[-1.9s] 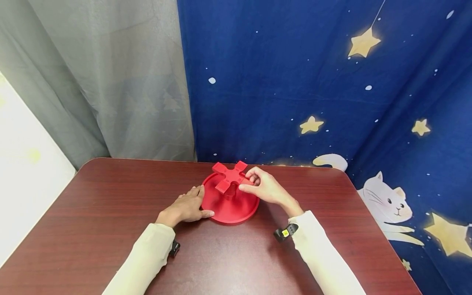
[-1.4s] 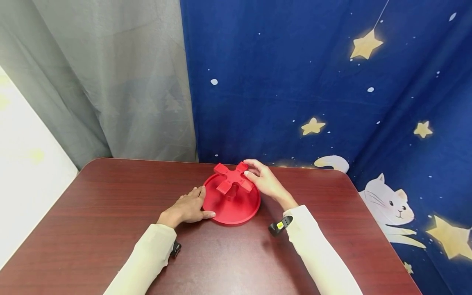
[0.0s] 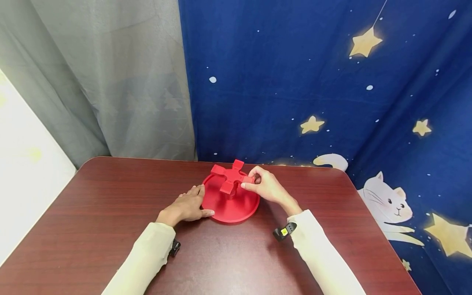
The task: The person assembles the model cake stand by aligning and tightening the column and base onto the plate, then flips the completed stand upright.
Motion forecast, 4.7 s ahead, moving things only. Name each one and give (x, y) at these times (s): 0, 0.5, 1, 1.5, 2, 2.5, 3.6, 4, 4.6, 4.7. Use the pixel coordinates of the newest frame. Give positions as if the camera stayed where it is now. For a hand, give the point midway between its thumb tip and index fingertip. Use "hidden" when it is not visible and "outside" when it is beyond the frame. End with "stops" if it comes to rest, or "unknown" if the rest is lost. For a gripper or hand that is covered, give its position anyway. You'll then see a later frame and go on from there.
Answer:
right hand: (242, 183) (242, 177) (239, 167) (241, 169) (242, 174) (243, 179) (244, 169) (238, 169) (240, 174) (240, 175)

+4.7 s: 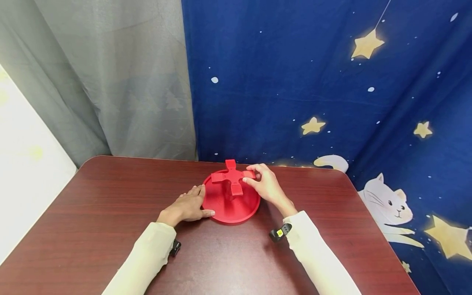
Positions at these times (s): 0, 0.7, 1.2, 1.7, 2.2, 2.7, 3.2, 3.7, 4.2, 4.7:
red cross-shaped base with column: (233, 175) (233, 175) (233, 175) (233, 175) (233, 176) (235, 169) (234, 154) (234, 148) (236, 144) (237, 142)
round red cake stand plate: (232, 197) (232, 197) (232, 197) (232, 197) (230, 198) (231, 193) (232, 186) (233, 183) (235, 178) (237, 170)
right hand: (241, 175) (241, 176) (247, 181) (250, 200) (248, 201) (251, 196) (255, 190) (259, 185) (262, 180) (264, 177)

